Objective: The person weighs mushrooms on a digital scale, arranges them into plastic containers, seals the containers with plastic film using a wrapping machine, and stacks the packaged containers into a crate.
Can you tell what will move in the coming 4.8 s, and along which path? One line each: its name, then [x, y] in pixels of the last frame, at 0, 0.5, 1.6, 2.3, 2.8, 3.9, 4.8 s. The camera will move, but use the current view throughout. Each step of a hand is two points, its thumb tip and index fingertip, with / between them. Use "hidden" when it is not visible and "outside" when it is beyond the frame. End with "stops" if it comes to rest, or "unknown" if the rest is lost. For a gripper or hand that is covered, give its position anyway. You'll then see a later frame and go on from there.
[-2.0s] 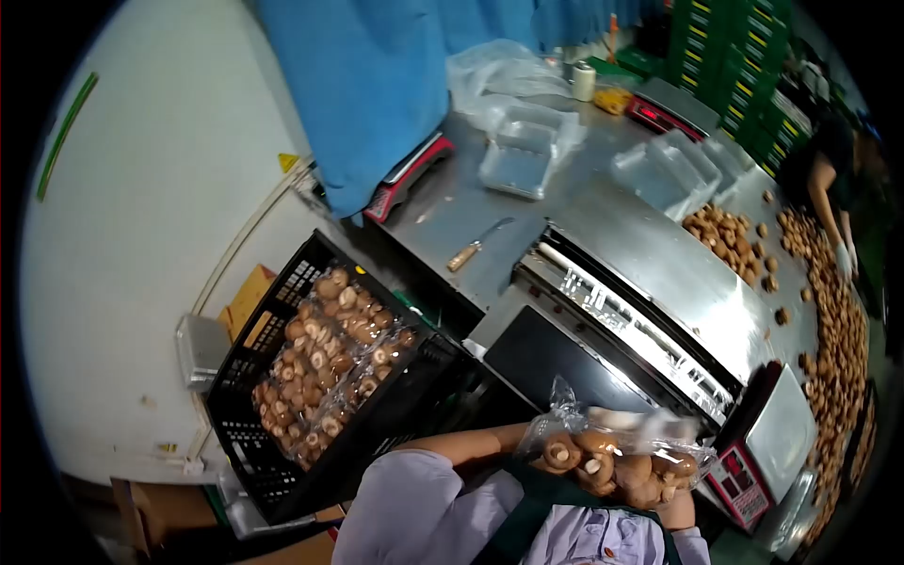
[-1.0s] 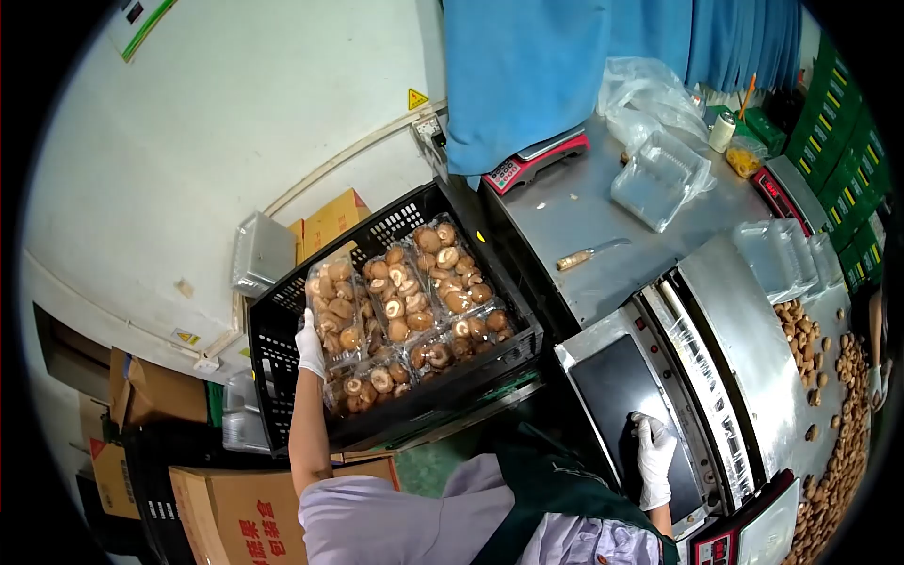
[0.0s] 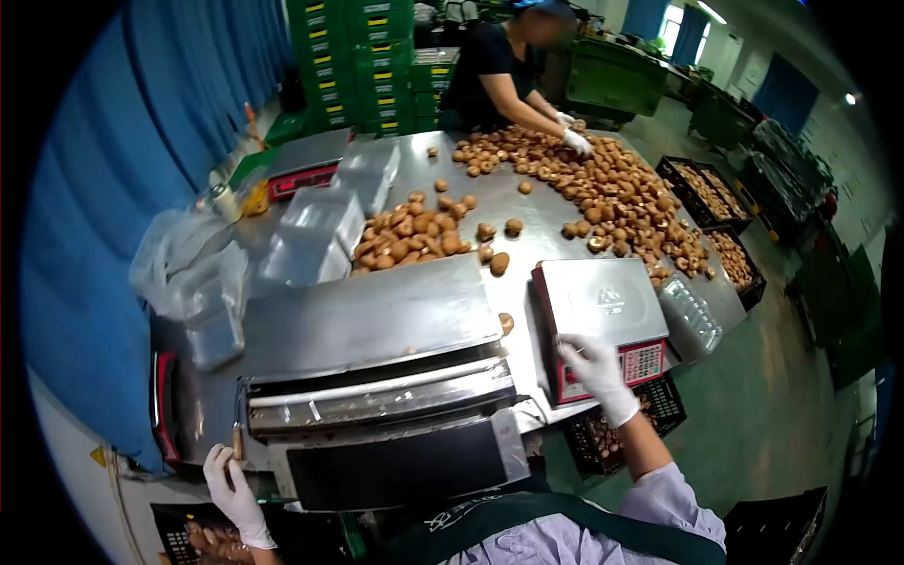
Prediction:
clear plastic tray: [691, 316] [681, 306] [589, 315] stops
handful of brown mushrooms: hidden hidden [470, 251] [469, 250] [476, 252] [583, 232] [618, 280]
left hand: [230, 465]/[227, 455] [513, 385]/[518, 378] [483, 295]/[479, 303] [473, 286]/[476, 275] [468, 279]/[474, 269] [554, 231]/[574, 232] [606, 289]/[594, 262]
right hand: [561, 350]/[560, 338] [684, 320]/[686, 319] [590, 223]/[574, 228] [455, 204]/[438, 217] [466, 217]/[454, 233] [591, 202]/[565, 205] [636, 280]/[627, 265]

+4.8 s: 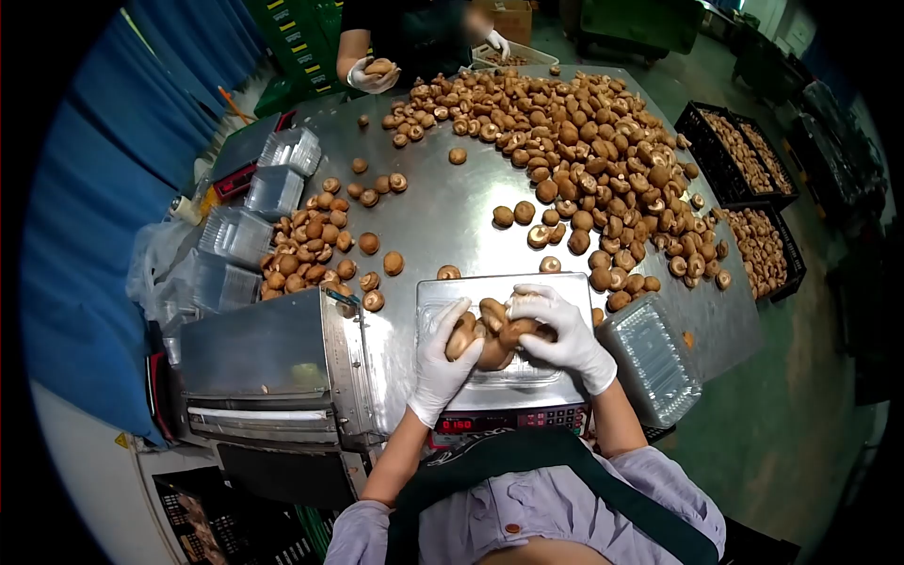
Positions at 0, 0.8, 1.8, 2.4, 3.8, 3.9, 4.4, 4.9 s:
few brown mushrooms: hidden [489, 383] [493, 392] [384, 355] [382, 345] [382, 348] [381, 364] [381, 364]
left hand: [479, 344]/[464, 302] [406, 339]/[400, 307] [505, 416]/[506, 380] [404, 367]/[389, 342] [396, 330]/[383, 311] [406, 331]/[395, 309] [513, 357]/[524, 324] [449, 315]/[446, 302]
right hand: [522, 342]/[513, 315] [551, 363]/[553, 324] [557, 377]/[560, 347] [560, 370]/[561, 341] [562, 319]/[557, 302] [565, 322]/[562, 305] [553, 330]/[553, 308] [520, 341]/[522, 314]

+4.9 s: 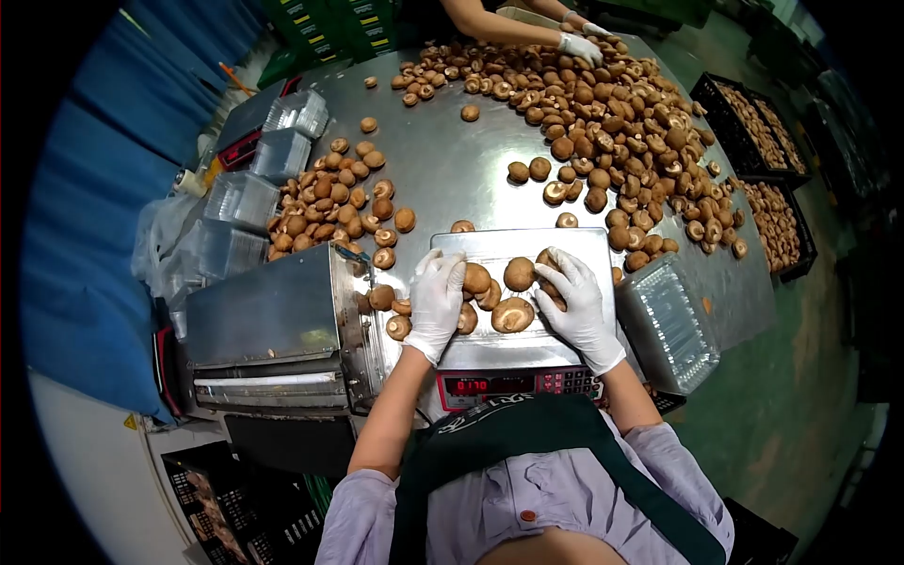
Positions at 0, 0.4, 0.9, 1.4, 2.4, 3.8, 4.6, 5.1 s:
clear plastic tray: [504, 299] [500, 304] [498, 302] [501, 302] [448, 311] [245, 328] [236, 337] [236, 337]
handful of brown mushrooms: [504, 294] [500, 300] [498, 298] [501, 299] [448, 307] [244, 324] [234, 333] [234, 333]
left hand: [465, 267]/[462, 255] [457, 284]/[457, 264] [449, 287]/[460, 272] [407, 276]/[409, 268] [366, 317]/[363, 307] [220, 322]/[220, 299] [195, 341]/[194, 324] [208, 404]/[207, 401]
right hand: [539, 295]/[541, 267] [537, 299]/[537, 253] [538, 290]/[544, 266] [595, 270]/[596, 254] [541, 293]/[542, 297] [223, 343]/[229, 329] [271, 356]/[254, 340] [338, 406]/[323, 395]

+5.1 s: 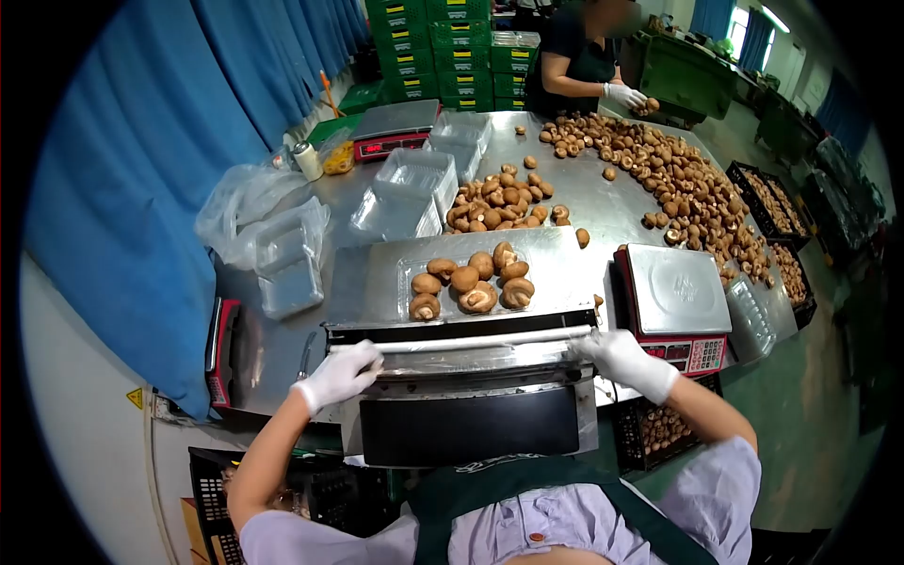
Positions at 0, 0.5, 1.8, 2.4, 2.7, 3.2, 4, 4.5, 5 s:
clear plastic tray: [470, 285] [470, 285] [489, 400] [495, 458] [507, 444] [556, 468] [659, 419] [678, 293] [672, 286]
handful of brown mushrooms: [470, 281] [470, 281] [489, 399] [495, 456] [507, 441] [555, 470] [659, 420] [678, 292] [672, 284]
sheet of clear wrapping film: [473, 356] [464, 245] [486, 383] [490, 443] [505, 430] [553, 456] [658, 412] [678, 291] [672, 284]
left hand: [374, 371]/[373, 367] [375, 228]/[370, 197] [389, 409]/[389, 418] [405, 470]/[400, 476] [478, 452]/[477, 460] [511, 452]/[512, 458] [626, 371]/[631, 381] [644, 256]/[632, 264] [622, 252]/[608, 247]
right hand: [589, 355]/[574, 347] [544, 187]/[541, 172] [563, 383]/[565, 385] [573, 437]/[582, 437] [542, 435]/[532, 438] [600, 404]/[573, 403] [648, 390]/[630, 395] [729, 336]/[714, 339] [733, 290]/[725, 288]

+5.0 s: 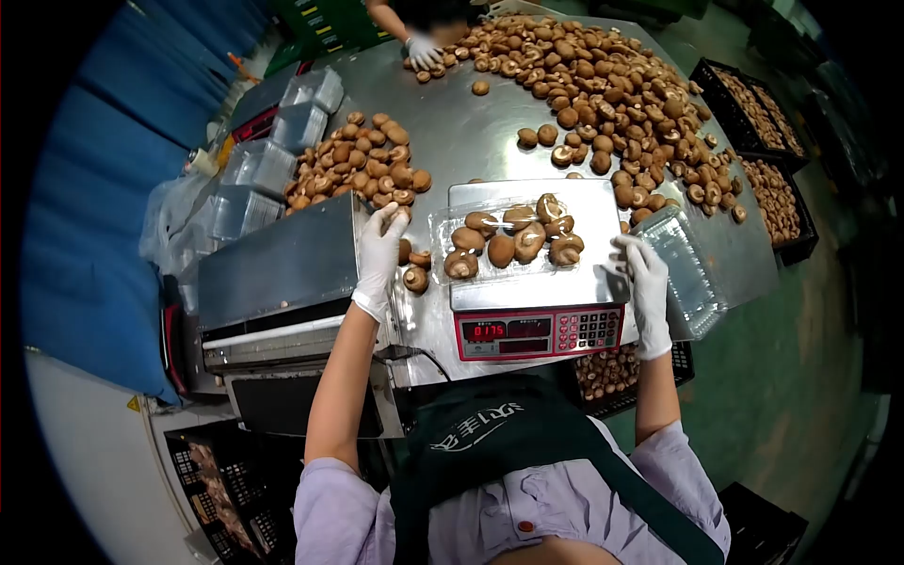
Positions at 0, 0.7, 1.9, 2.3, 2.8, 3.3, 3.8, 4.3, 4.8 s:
clear plastic tray: [513, 240] [441, 326] [257, 553] [263, 547] [200, 465] hidden hidden hidden hidden
handful of brown mushrooms: [513, 237] [440, 325] [256, 553] [262, 547] [200, 465] hidden hidden hidden hidden
few brown mushrooms: [414, 268] [414, 268] [414, 268] [414, 268] [414, 268] [414, 268] [414, 268] [414, 268] [413, 232]
sheet of clear wrapping film: [513, 237] [439, 324] [256, 553] [262, 547] [200, 465] hidden hidden hidden hidden
clear plastic tray: [682, 271] [682, 271] [682, 271] [682, 271] [682, 271] [680, 265] [674, 265] [673, 262] [673, 219]
left hand: [403, 214]/[399, 206] [368, 314]/[381, 312] outside/[264, 564] [263, 563]/[273, 562] [189, 467]/[188, 461] [370, 396]/[376, 385] [417, 320]/[419, 310] [400, 295]/[409, 294] [389, 247]/[403, 245]
right hand: [628, 244]/[617, 239] [510, 280]/[510, 262] [267, 437]/[255, 433] [272, 436]/[267, 431] [323, 409]/[317, 395] [665, 278]/[681, 262] [671, 287]/[671, 285] [670, 286]/[673, 280] [687, 254]/[687, 244]

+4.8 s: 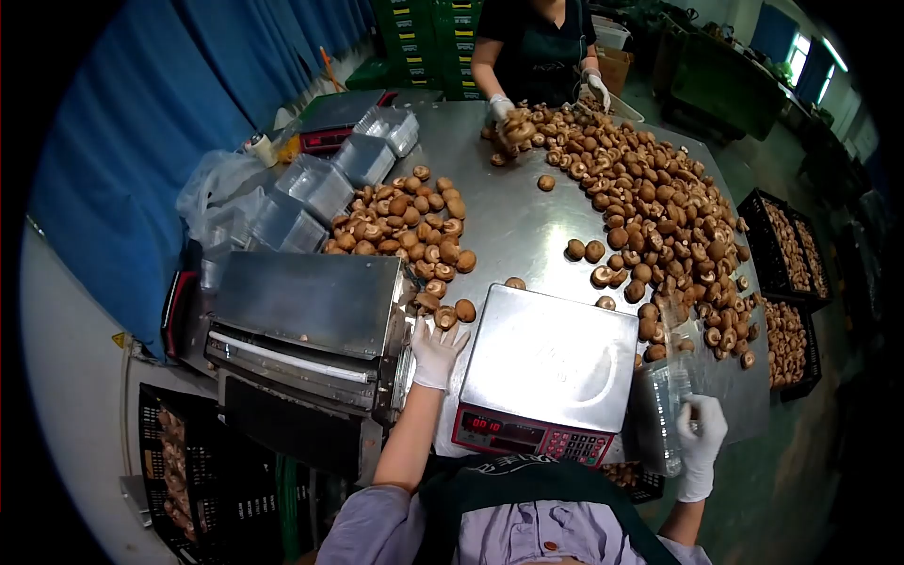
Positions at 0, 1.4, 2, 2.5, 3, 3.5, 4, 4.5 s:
clear plastic tray: [684, 364] [549, 377] [549, 377] [549, 377] [549, 377] [549, 377] [558, 371] [547, 370]
handful of brown mushrooms: [441, 275] [449, 263] [458, 264] [534, 278] [587, 357] [585, 374] [583, 369] [574, 366]
left hand: [418, 318]/[431, 317] [415, 288]/[436, 269] [422, 264]/[451, 247] [489, 263]/[529, 263] [589, 357]/[583, 322] [559, 394]/[566, 357] [563, 391]/[567, 356] [548, 373]/[548, 339]
right hand: [684, 408]/[687, 401] [433, 211]/[421, 224] [445, 239]/[436, 225] [542, 257]/[554, 218] [599, 364]/[615, 338] [614, 382]/[634, 355] [607, 375]/[628, 347] [591, 387]/[611, 347]

